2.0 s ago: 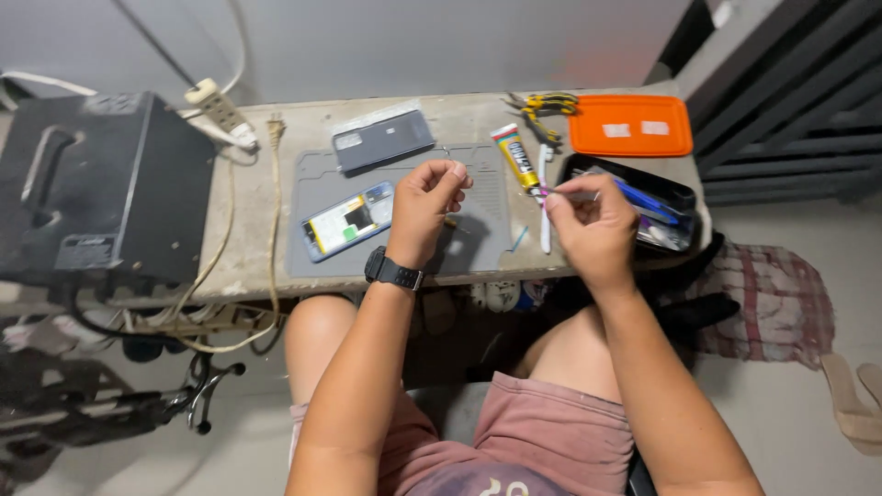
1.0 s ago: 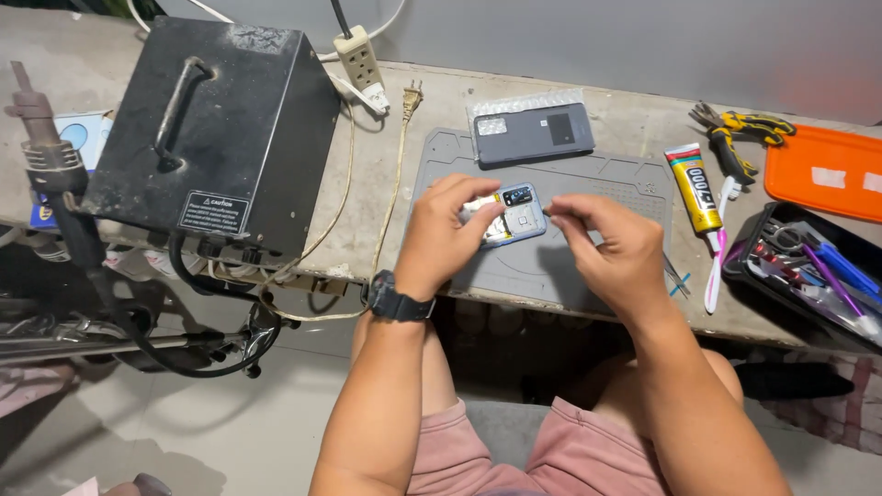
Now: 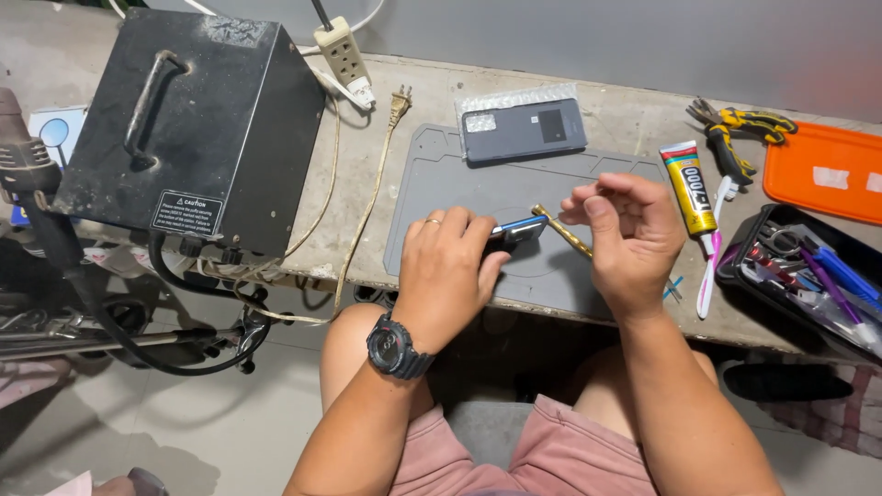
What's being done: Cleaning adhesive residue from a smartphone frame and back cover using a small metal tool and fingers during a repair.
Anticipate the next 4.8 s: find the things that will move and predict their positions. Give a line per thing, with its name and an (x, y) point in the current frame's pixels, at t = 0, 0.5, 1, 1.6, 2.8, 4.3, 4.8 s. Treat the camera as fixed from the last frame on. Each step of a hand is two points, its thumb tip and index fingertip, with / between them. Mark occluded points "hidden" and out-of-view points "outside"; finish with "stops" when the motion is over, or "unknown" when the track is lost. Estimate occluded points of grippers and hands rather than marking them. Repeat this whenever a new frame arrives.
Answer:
blue smartphone without back cover: (496, 234) (485, 224) (465, 211) (497, 229) stops
left hand: (502, 258)/(492, 230) (486, 236)/(479, 223) (447, 184)/(462, 181) (503, 201)/(505, 205) (523, 194)/(513, 194) (533, 197)/(514, 195) (532, 201)/(513, 189)
right hand: (592, 197)/(604, 177) (589, 198)/(598, 180) (602, 190)/(616, 177) (602, 186)/(603, 179) (592, 183)/(588, 178) (585, 190)/(583, 186) (579, 191)/(574, 190)

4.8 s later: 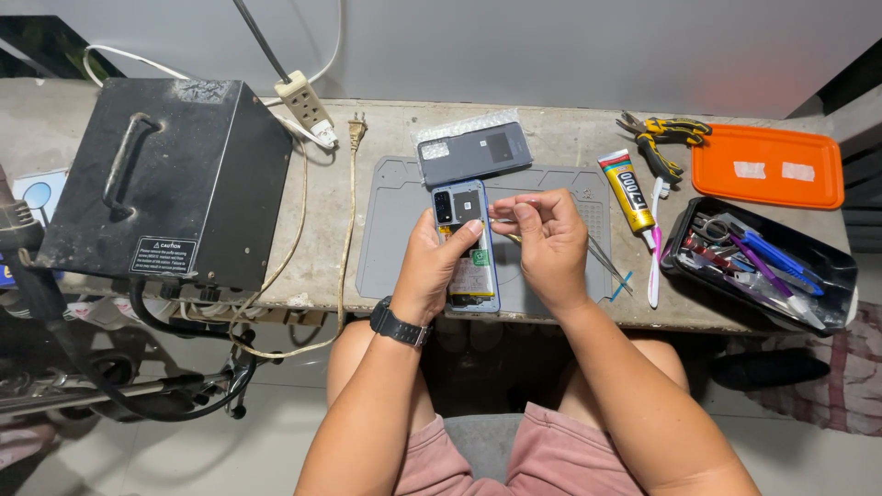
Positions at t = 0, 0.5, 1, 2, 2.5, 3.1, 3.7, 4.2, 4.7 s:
blue smartphone without back cover: (466, 247) (467, 246) (469, 244) (490, 264) (474, 264) (468, 267) (467, 270) (462, 262) (446, 263)
thin metal ejector pin: hidden hidden (699, 181) (519, 240) (511, 219) (502, 219) (502, 221) hidden hidden
left hand: (484, 217)/(468, 207) (484, 216)/(468, 207) (481, 215)/(467, 208) (514, 241)/(493, 225) (498, 249)/(474, 231) (490, 248)/(469, 232) (492, 249)/(469, 235) (472, 226)/(468, 220) (466, 212)/(499, 266)
right hand: (524, 203)/(520, 203) (524, 200)/(521, 198) (687, 187)/(696, 164) (536, 237)/(536, 214) (515, 223)/(515, 211) (506, 223)/(504, 213) (507, 225)/(504, 215) (518, 216)/(507, 196) (515, 220)/(506, 187)

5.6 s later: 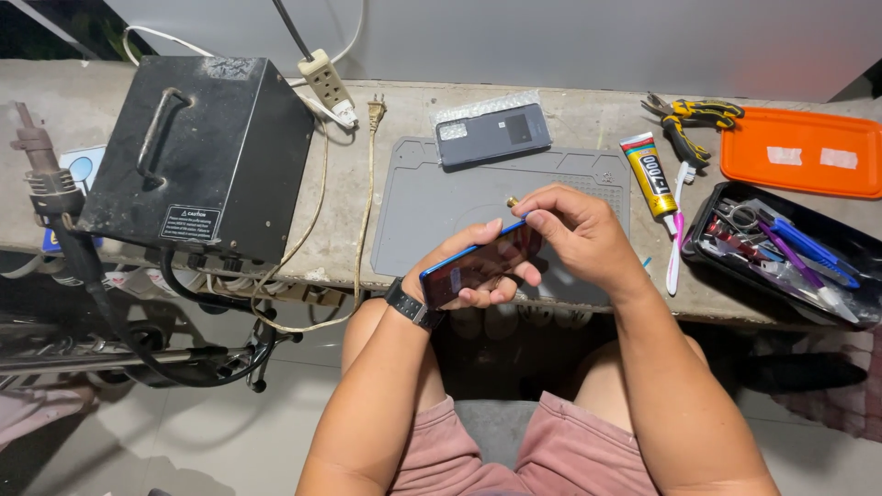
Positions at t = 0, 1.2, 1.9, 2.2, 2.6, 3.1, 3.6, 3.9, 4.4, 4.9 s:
blue smartphone without back cover: (478, 263) (443, 223) (459, 206) (466, 210) (467, 210) stops
left hand: (498, 218)/(532, 264) (416, 194)/(464, 179) (417, 177)/(443, 162) (429, 174)/(456, 161) (424, 172)/(455, 155) (423, 176)/(457, 160) (425, 179)/(458, 162) (426, 178)/(460, 161) stops
right hand: (531, 213)/(521, 212) (531, 93)/(528, 95) (499, 215)/(488, 184) (497, 229)/(502, 199) (500, 226)/(497, 205) (502, 224)/(496, 205) (505, 230)/(502, 211) stops

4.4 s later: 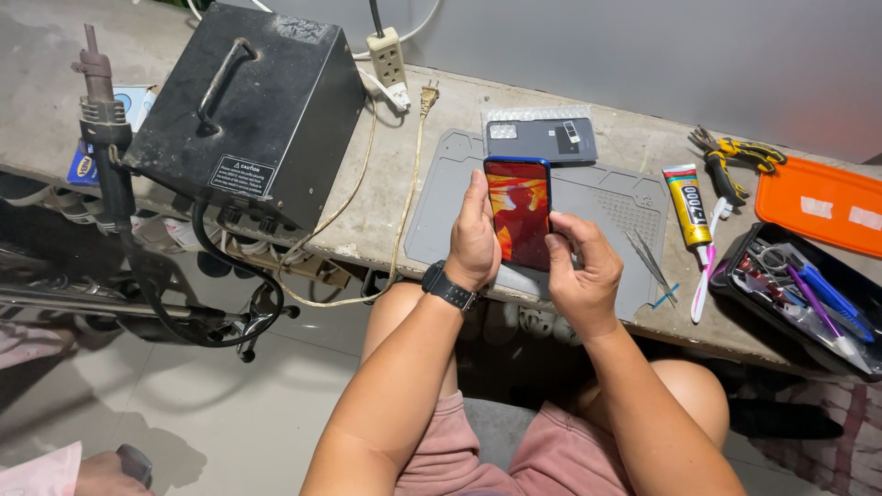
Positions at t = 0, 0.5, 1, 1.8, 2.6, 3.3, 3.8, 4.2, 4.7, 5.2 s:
right hand: (553, 233)/(556, 214) (553, 233)/(555, 214) (553, 234)/(554, 216) (554, 233)/(557, 214) (555, 233)/(558, 215) (552, 230)/(542, 209) (537, 235)/(525, 214) (559, 231)/(546, 218) stops

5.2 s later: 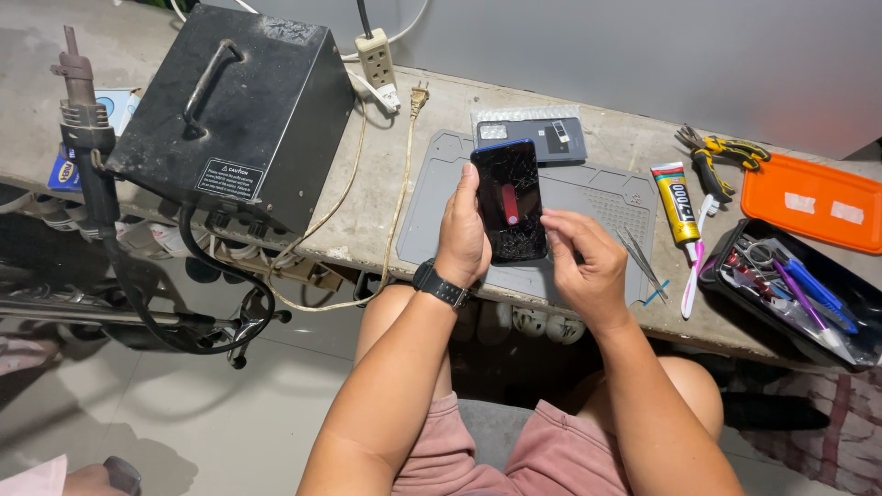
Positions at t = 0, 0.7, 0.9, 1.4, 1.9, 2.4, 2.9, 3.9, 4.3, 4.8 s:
blue smartphone without back cover: (510, 201) (511, 203) (510, 204) (508, 203) (517, 204) (517, 186) (480, 184) (498, 187) stops
gold precision screwdriver: hidden hidden hidden hidden hidden hidden (570, 235) (663, 227) (650, 228) (580, 221)
left hand: (467, 165)/(493, 157) (471, 164)/(500, 154) (470, 163)/(502, 152) (470, 165)/(494, 150) (499, 178)/(510, 153) (553, 214)/(508, 157) (451, 170)/(515, 162) (471, 178)/(526, 157) (474, 179)/(529, 158) (467, 177)/(523, 157)
right hand: (551, 227)/(540, 221) (553, 227)/(545, 210) (552, 228)/(543, 210) (550, 228)/(541, 211) (557, 230)/(542, 217) (555, 230)/(543, 218) (604, 221)/(594, 213) (660, 241)/(663, 223) (655, 246)/(647, 235) (589, 237)/(582, 226)

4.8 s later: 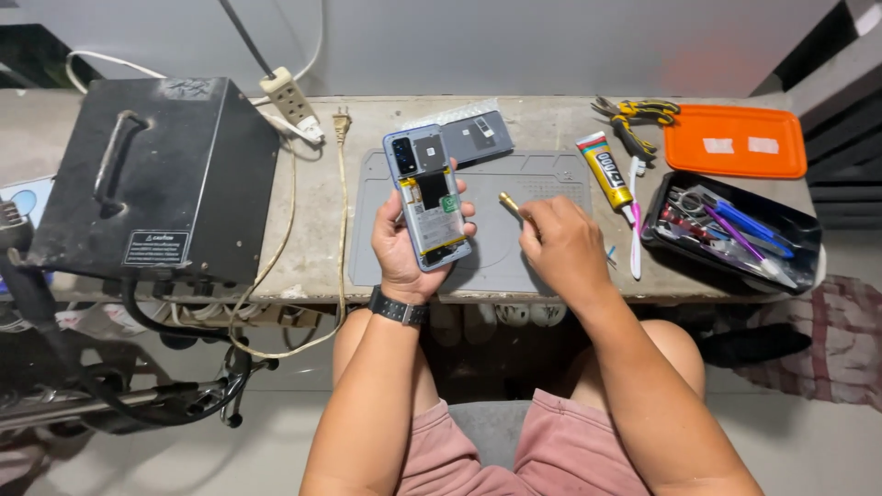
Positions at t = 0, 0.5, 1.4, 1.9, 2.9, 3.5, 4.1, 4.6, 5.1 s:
blue smartphone without back cover: (427, 196) (450, 201) (450, 204) (450, 202) (469, 210) (445, 198) (450, 204) (462, 209) (474, 204)
gold precision screwdriver: (515, 211) (607, 197) (585, 206) (545, 224) (528, 262) (505, 244) (693, 187) (695, 213) (703, 232)
metal tweezers: (577, 229) (577, 229) (583, 216) (586, 209) hidden hidden hidden hidden hidden
left hand: (396, 193)/(449, 162) (419, 194)/(477, 167) (421, 198)/(479, 170) (420, 198)/(479, 170) (443, 197)/(498, 180) (413, 190)/(465, 167) (416, 196)/(479, 171) (432, 198)/(492, 175) (439, 198)/(493, 183)
right hand: (532, 223)/(523, 214) (621, 218)/(618, 208) (590, 222)/(594, 214) (542, 237)/(551, 225) (708, 213)/(706, 199) (515, 261)/(512, 244) (704, 208)/(698, 189) (696, 204)/(685, 190) (520, 242)/(515, 230)

